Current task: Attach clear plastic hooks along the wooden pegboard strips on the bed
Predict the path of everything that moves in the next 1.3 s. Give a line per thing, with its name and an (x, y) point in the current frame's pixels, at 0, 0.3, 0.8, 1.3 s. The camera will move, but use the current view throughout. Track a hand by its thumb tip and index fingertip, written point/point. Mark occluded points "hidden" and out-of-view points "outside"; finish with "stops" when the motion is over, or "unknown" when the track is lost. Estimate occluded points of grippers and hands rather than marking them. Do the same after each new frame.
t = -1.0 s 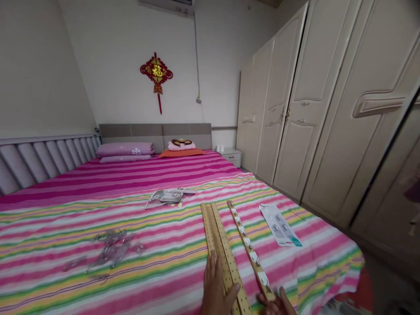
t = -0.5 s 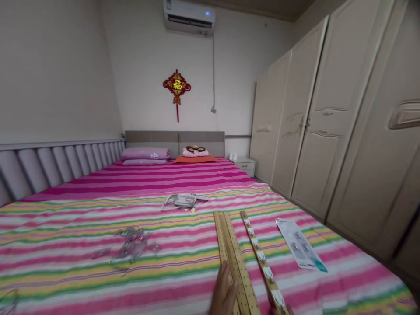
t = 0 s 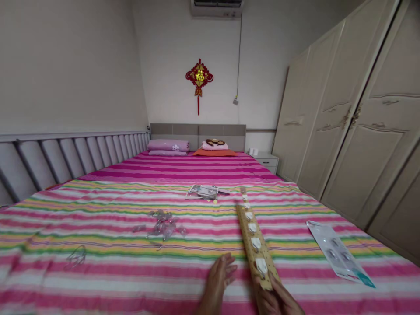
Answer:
single wooden pegboard strip: (253, 231) (202, 219) (178, 209) (180, 209)
left hand: (221, 256)/(231, 255) (189, 237)/(197, 236) (177, 222)/(180, 232) (177, 219)/(183, 221)
right hand: (265, 278)/(261, 275) (206, 248)/(206, 250) (178, 238)/(179, 244) (181, 231)/(182, 238)

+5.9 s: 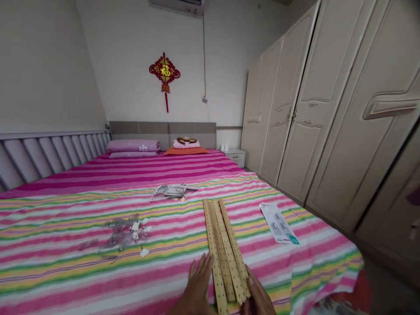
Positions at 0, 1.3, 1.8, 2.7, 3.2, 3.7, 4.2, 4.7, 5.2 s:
single wooden pegboard strip: (233, 242) (232, 244) (228, 242) (232, 239) (228, 242) (192, 251) (168, 256) (171, 256) (174, 255)
bundle of wooden pegboard strips: (219, 245) (218, 248) (218, 248) (219, 247) (216, 251) (179, 260) (153, 268) (157, 268) (159, 265)
left hand: outside/(214, 256) (191, 299)/(193, 283) (152, 264)/(155, 252) (226, 282)/(232, 291) (227, 280)/(229, 275) (181, 300)/(188, 297) (153, 305)/(161, 302) (152, 297)/outside unknown
right hand: (247, 279)/(241, 267) (251, 299)/(247, 299) (235, 301)/(235, 302) (246, 274)/(249, 283) (233, 279)/(237, 292) (191, 292)/(191, 302) (165, 292)/(165, 305) (165, 299)/(166, 305) (163, 297)/(166, 297)

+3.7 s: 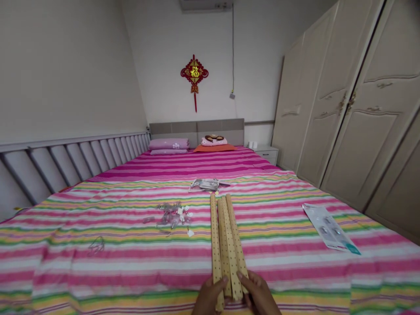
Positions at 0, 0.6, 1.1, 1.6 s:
single wooden pegboard strip: (236, 236) (213, 237) (216, 237) (217, 237)
bundle of wooden pegboard strips: (222, 242) (200, 245) stops
left hand: (230, 274)/(233, 275) (205, 273)/(209, 274) (204, 266)/(211, 285) unknown
right hand: (237, 270)/(237, 280) (214, 265)/(213, 276) (214, 271)/(213, 277) (212, 269)/(212, 271)

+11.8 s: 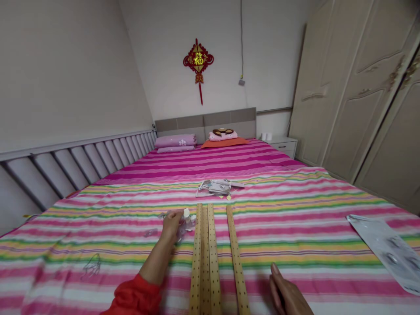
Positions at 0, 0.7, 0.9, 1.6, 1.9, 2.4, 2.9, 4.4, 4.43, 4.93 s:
clear plastic hook with white backing: (186, 213) (237, 280) (245, 301) outside outside outside outside outside stops
left hand: (184, 210)/(184, 213) (232, 275)/(231, 272) (242, 294)/(242, 292) outside outside outside outside outside outside outside/(246, 310)

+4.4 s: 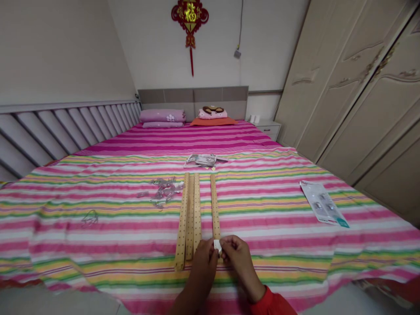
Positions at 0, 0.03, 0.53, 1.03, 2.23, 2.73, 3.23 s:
left hand: (217, 250)/(221, 244) (217, 250)/(221, 243) (216, 251)/(218, 238) (212, 247)/(216, 237) (213, 246)/(212, 237) (220, 235)/(224, 249) (221, 238)/(223, 246)

